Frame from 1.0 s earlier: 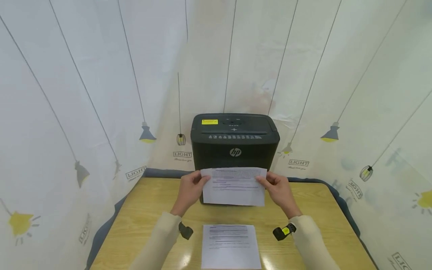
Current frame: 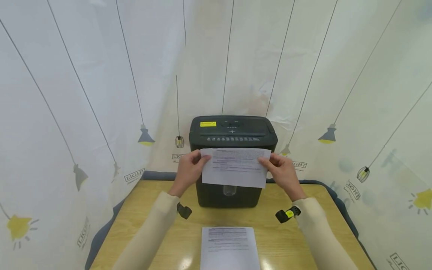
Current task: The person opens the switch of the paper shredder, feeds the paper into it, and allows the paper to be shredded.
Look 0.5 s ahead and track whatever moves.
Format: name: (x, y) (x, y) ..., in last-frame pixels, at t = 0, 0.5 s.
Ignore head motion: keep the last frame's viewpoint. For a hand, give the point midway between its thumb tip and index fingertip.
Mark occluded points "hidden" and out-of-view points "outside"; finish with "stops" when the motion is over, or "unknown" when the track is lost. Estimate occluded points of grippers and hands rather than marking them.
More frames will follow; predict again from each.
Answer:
white sheet with dark printed text: (235, 167) (234, 155)
left hand: (211, 156) (210, 143)
right hand: (257, 158) (257, 146)

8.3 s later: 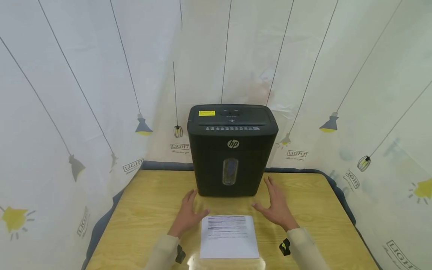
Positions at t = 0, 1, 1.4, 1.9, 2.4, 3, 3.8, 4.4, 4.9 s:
white sheet with dark printed text: (228, 236) (228, 236) (228, 236) (228, 236) (228, 233) (229, 230) (230, 219) (230, 210) (229, 195)
left hand: (204, 196) (216, 226) (216, 226) (216, 225) (207, 215) (208, 213) (208, 204) (209, 194) (207, 182)
right hand: (258, 188) (241, 222) (241, 222) (244, 218) (246, 216) (248, 214) (250, 205) (251, 195) (250, 182)

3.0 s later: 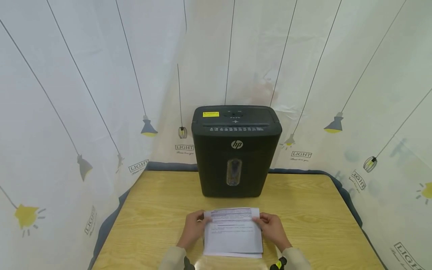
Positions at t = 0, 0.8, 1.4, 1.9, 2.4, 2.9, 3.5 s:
white sheet with dark printed text: (233, 230) (234, 219) (234, 210) (233, 195) (234, 178) (236, 162) (237, 141)
left hand: (212, 214) (212, 205) (213, 195) (211, 182) (209, 169) (211, 152) (211, 131)
right hand: (252, 215) (254, 205) (255, 195) (254, 182) (257, 168) (260, 154) (262, 132)

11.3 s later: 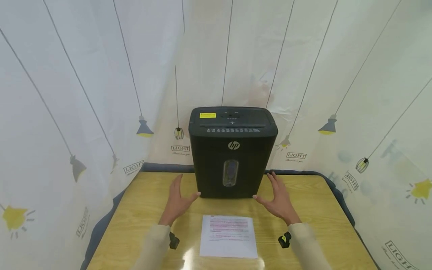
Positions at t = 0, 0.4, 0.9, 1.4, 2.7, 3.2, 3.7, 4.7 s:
white sheet with red printed text: (228, 236) (228, 236) (228, 236) (228, 236) (229, 237) (230, 233) (230, 225) (231, 205)
left hand: (192, 181) (203, 199) (215, 223) (215, 225) (211, 219) (208, 217) (207, 211) (208, 192)
right hand: (260, 182) (251, 200) (241, 219) (242, 221) (245, 221) (248, 220) (249, 212) (250, 194)

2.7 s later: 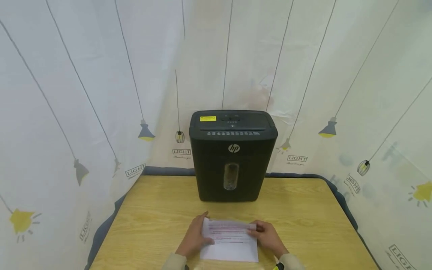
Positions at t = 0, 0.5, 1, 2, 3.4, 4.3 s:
white sheet with red printed text: (229, 240) (231, 237) (231, 228) (231, 208) (230, 169) (232, 151)
left hand: (212, 222) (209, 220) (208, 214) (208, 195) (205, 159) (206, 140)
right hand: (246, 224) (249, 223) (250, 215) (251, 197) (254, 161) (257, 145)

